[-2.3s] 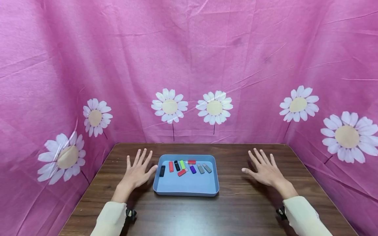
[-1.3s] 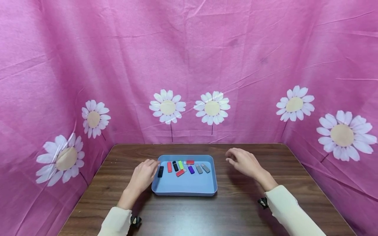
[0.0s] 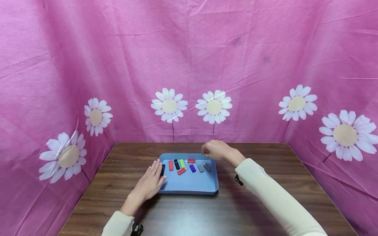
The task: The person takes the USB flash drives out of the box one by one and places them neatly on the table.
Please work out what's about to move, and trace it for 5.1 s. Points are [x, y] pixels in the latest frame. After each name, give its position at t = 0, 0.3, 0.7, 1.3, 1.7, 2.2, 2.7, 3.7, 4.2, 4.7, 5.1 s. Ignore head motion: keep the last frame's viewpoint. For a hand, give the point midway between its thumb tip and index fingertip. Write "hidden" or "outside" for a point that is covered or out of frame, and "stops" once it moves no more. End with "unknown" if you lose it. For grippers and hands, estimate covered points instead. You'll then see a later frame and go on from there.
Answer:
gray USB flash drive: [207, 167] [207, 167] [207, 167] [207, 167] [207, 167] hidden hidden [202, 161] [205, 158] [213, 156] [221, 154]
right hand: [208, 157] [205, 158] [202, 159] [205, 163] [207, 166] [209, 167] [209, 170] [206, 166] [209, 162] [217, 159] [224, 156]

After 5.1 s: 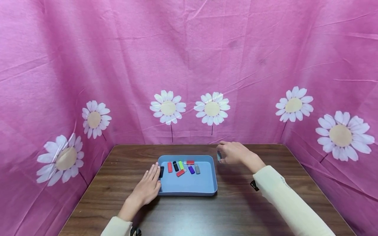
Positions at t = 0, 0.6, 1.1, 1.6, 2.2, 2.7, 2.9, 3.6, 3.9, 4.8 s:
gray USB flash drive: [219, 156] [222, 155] [225, 156] [225, 157] [225, 158] [224, 160] stops
right hand: [223, 158] [227, 157] [229, 157] [230, 158] [229, 159] [229, 162] [228, 162] [229, 164] [229, 163] [224, 159]

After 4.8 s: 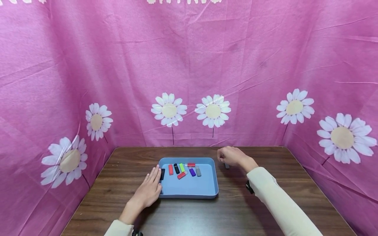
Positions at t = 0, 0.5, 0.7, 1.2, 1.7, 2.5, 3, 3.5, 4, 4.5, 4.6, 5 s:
right hand: [225, 161] [213, 160] [208, 160] [198, 160] [193, 165] [194, 168] [193, 169] [190, 168] [190, 169] stops

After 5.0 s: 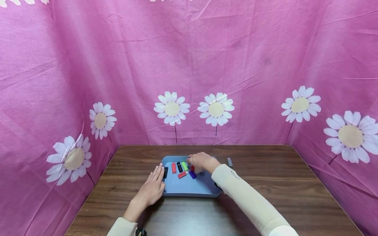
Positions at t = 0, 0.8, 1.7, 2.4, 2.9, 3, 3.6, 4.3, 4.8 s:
red USB flash drive: [193, 168] [195, 166] [202, 163] [214, 162] [226, 162] [229, 161] [236, 160] [241, 159] [240, 160]
right hand: [195, 170] [196, 169] [205, 167] [218, 165] [230, 164] [232, 164] [239, 162] [244, 161] [244, 160]

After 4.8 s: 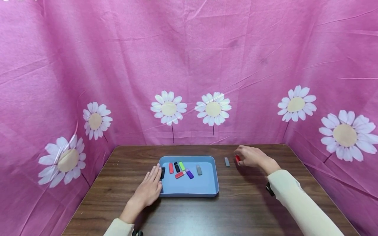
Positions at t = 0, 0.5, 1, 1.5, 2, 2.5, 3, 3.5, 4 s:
right hand: [241, 160] [240, 162] [239, 163] [239, 164] [237, 164] [238, 162] [230, 158] [217, 162] [206, 166]

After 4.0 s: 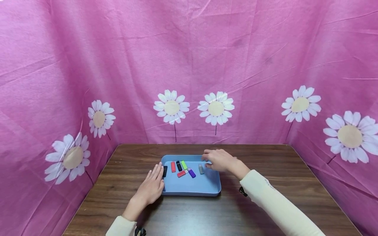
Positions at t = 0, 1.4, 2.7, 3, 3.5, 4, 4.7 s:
right hand: [208, 166] [190, 170] [183, 174] stops

